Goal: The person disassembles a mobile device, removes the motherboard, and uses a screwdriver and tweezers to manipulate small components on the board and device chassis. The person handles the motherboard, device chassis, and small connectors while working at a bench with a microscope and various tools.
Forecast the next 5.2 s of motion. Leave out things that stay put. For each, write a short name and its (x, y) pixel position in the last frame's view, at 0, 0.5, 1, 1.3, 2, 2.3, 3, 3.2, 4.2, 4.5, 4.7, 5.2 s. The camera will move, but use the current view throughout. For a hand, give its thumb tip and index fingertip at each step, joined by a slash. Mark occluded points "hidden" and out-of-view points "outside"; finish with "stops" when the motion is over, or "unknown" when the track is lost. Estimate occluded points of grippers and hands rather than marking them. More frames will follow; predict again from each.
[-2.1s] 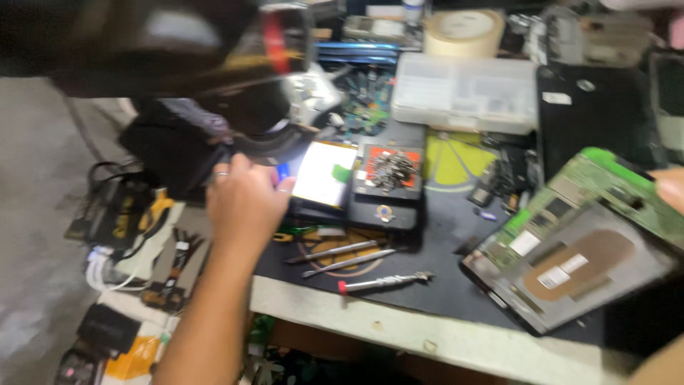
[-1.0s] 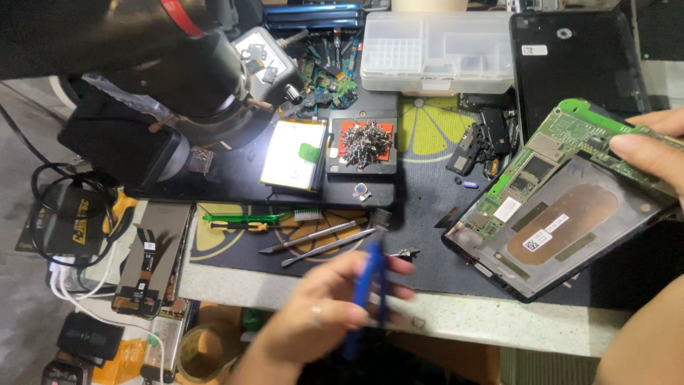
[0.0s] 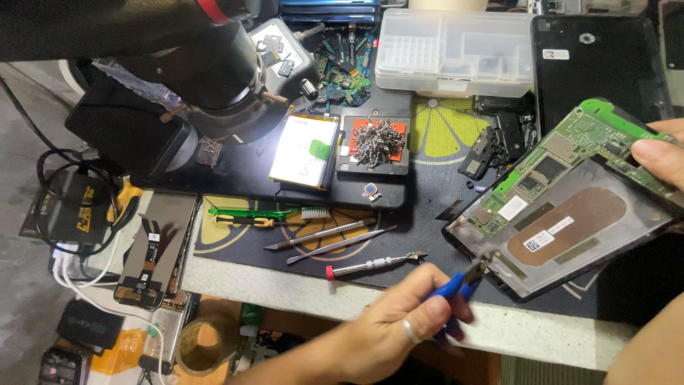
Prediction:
blue-handled cutting pliers: (462, 287) (421, 242) (453, 254) (444, 233) (436, 257) (441, 262) (447, 256) (484, 282) (459, 259) (463, 259) (461, 260) (467, 252)
green L-shaped motherboard: (562, 149) (554, 152) (554, 156) (549, 155) (571, 151) (550, 156) (534, 154) (540, 147) stops
grey tablet chassis with copper oval: (558, 220) (559, 224) (560, 226) (559, 225) (590, 231) (573, 229) (558, 229) (560, 223) (561, 227) (563, 227) (561, 226) (554, 225)
left hand: (450, 307)/(461, 308) (423, 261)/(419, 220) (447, 284)/(445, 233) (430, 263)/(431, 214) (421, 278)/(425, 230) (424, 278)/(423, 231) (427, 273)/(427, 225) (459, 298)/(461, 250) (443, 273)/(432, 233) (445, 273)/(435, 238) (448, 272)/(436, 237) (441, 253)/(434, 255)
right hand: (634, 152)/(604, 165) (633, 148)/(628, 142) (633, 151)/(639, 147) (627, 150)/(638, 151) (634, 146)/(654, 142) (617, 144)/(633, 137) (600, 141)/(612, 137) (611, 139)/(621, 131) (611, 138)/(622, 130) (616, 139)/(627, 131) (618, 138)/(626, 130) (614, 139)/(621, 133)

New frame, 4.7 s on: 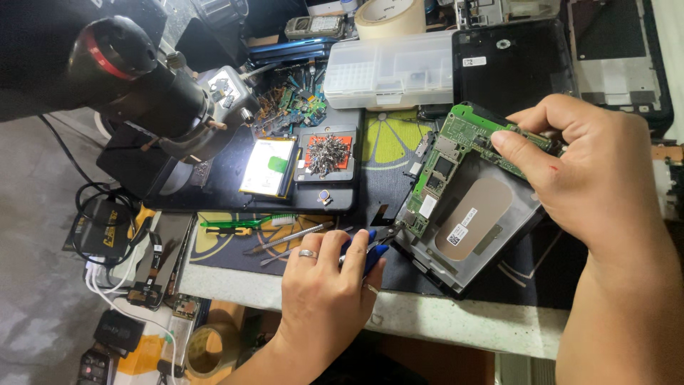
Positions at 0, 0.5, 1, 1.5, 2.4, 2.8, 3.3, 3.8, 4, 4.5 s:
blue-handled cutting pliers: (372, 247) (378, 239) (364, 245) (369, 247) (244, 212) (222, 191) (229, 175) (225, 179) stops
green L-shaped motherboard: (448, 149) (448, 149) (451, 151) (448, 153) (459, 133) (457, 132) (454, 139) (459, 144) (461, 139) (452, 132)
grey tablet chassis with copper oval: (468, 216) (467, 216) (470, 219) (468, 218) (470, 219) (470, 218) (468, 222) (475, 223) (478, 228) (480, 227)
left hand: (378, 262)/(363, 231) (372, 246)/(362, 246) (366, 262)/(359, 226) (367, 262)/(358, 231) (236, 204)/(247, 204) (207, 167)/(216, 176) (209, 164)/(203, 166) (311, 223)/(311, 201) (448, 222)/(429, 172) (432, 195)/(422, 158)
right hand: (500, 136)/(510, 128) (502, 137)/(512, 131) (506, 136)/(513, 128) (505, 136)/(507, 131) (516, 119)/(521, 133) (517, 122)/(523, 135) (514, 128)/(520, 137) (522, 130)/(522, 144) (527, 129)/(526, 144) (623, 87)/(532, 142)

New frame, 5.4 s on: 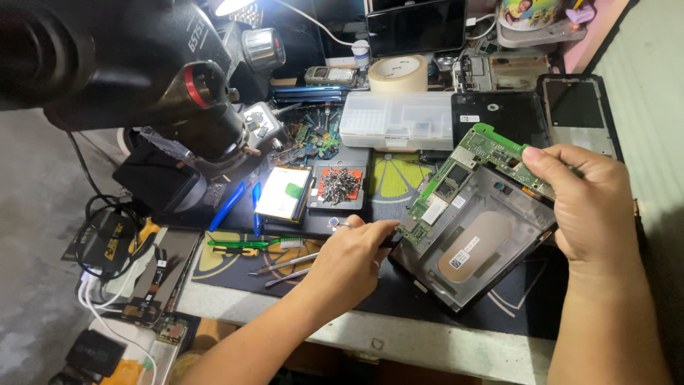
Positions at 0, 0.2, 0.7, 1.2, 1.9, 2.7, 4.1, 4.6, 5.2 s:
green L-shaped motherboard: (465, 158) (464, 156) (492, 129) (518, 103) (549, 88) (531, 89) (448, 203) (476, 254) (477, 240)
grey tablet chassis with copper oval: (470, 241) (472, 239) (476, 235) (481, 237) (475, 233) (402, 95) (401, 103) stops
left hand: (380, 254)/(394, 224) (375, 260)/(399, 238) (417, 251)/(413, 237) (438, 230)/(441, 221) (419, 232)/(420, 221) (360, 97)/(360, 84) (393, 274)/(375, 249) (391, 279)/(389, 237) (394, 256)/(378, 220)
right hand: (531, 155)/(527, 160) (531, 154)/(527, 160) (573, 134)/(555, 138) (601, 126)/(568, 128) (636, 127)/(581, 121) (615, 117)/(580, 129) (511, 232)/(522, 208) (519, 294)/(517, 296) (503, 283)/(507, 251)

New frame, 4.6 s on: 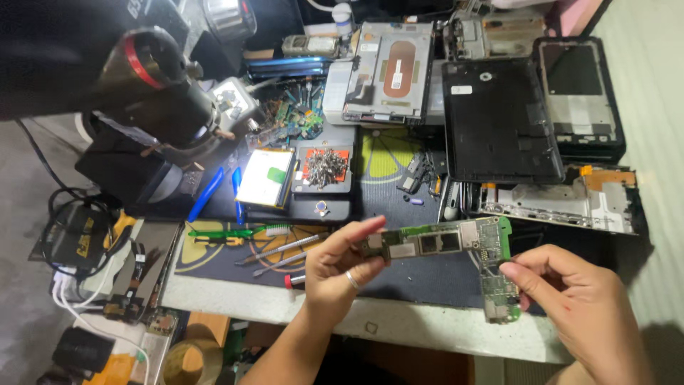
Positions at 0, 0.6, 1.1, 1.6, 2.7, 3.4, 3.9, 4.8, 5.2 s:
green L-shaped motherboard: (469, 235) (470, 221) (478, 221) (481, 223) (477, 269) (478, 283) (477, 281) (477, 276) (476, 272)
left hand: (380, 265)/(378, 221) (384, 240)/(366, 202) (373, 239)/(371, 206) (379, 242)/(376, 211) (374, 234)/(376, 239) (372, 229)/(374, 238) (371, 226)/(373, 233) (374, 228)/(376, 233) (374, 231)/(377, 232)
right hand: (512, 274)/(510, 275) (495, 263)/(500, 229) (503, 263)/(511, 239) (497, 263)/(507, 238) (528, 247)/(519, 253) (548, 247)/(522, 261) (557, 251)/(520, 262) (555, 244)/(527, 267) (557, 245)/(527, 265)

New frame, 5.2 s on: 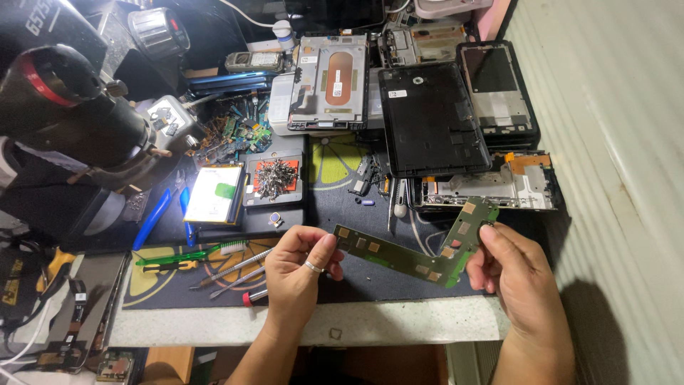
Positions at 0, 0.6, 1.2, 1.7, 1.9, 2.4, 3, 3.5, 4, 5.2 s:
green L-shaped motherboard: (425, 266) (411, 220) (417, 221) (416, 219) (415, 220) (416, 223) (411, 225) (413, 224) (413, 226) (428, 240)
left hand: (327, 240)/(330, 241) (314, 241)/(312, 227) (323, 240)/(322, 230) (319, 241)/(320, 228) (319, 240)/(322, 224) (351, 259)/(344, 234) (348, 259)/(346, 243) (350, 257)/(343, 246) (347, 254)/(340, 241) (233, 274)/(238, 261)
right hand: (491, 231)/(470, 253) (450, 259)/(446, 234) (447, 250)/(451, 206) (449, 253)/(452, 208) (451, 256)/(453, 210) (452, 257)/(451, 211) (452, 258)/(455, 203) (453, 259)/(451, 205) (450, 262)/(452, 204) (439, 261)/(434, 227)

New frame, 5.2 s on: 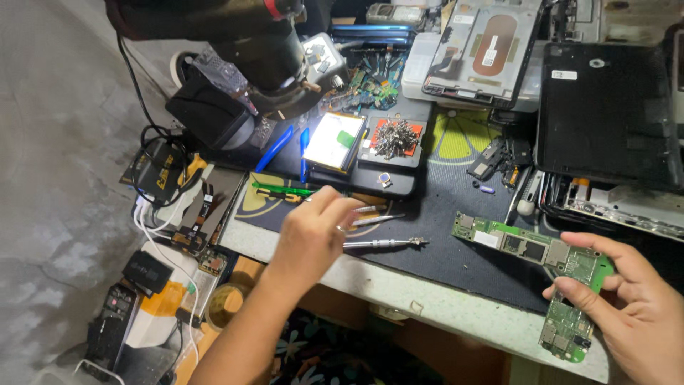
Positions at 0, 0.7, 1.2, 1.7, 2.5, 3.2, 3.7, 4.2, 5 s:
green L-shaped motherboard: (557, 255) (553, 252) (554, 262) (549, 274) (541, 262) (538, 259) (535, 257) (536, 260) (543, 266)
silver screwdriver with red cap: (381, 244) (381, 244) (381, 244) (381, 244) (381, 244) (381, 244) (395, 249) (413, 244) (419, 268)
left hand: (347, 219)/(357, 209) (275, 196)/(276, 187) (362, 223)/(375, 214) (467, 251)/(483, 247) (437, 271)/(454, 262) (337, 238)/(340, 230) (379, 260)/(374, 251) (398, 252)/(405, 225) (421, 286)/(423, 269)
right hand: (564, 281)/(570, 243) (558, 278)/(565, 243) (555, 294)/(568, 249) (550, 300)/(554, 266) (536, 290)/(549, 252) (537, 291)/(545, 246) (535, 289)/(548, 246) (537, 286)/(541, 247) (574, 275)/(558, 259)

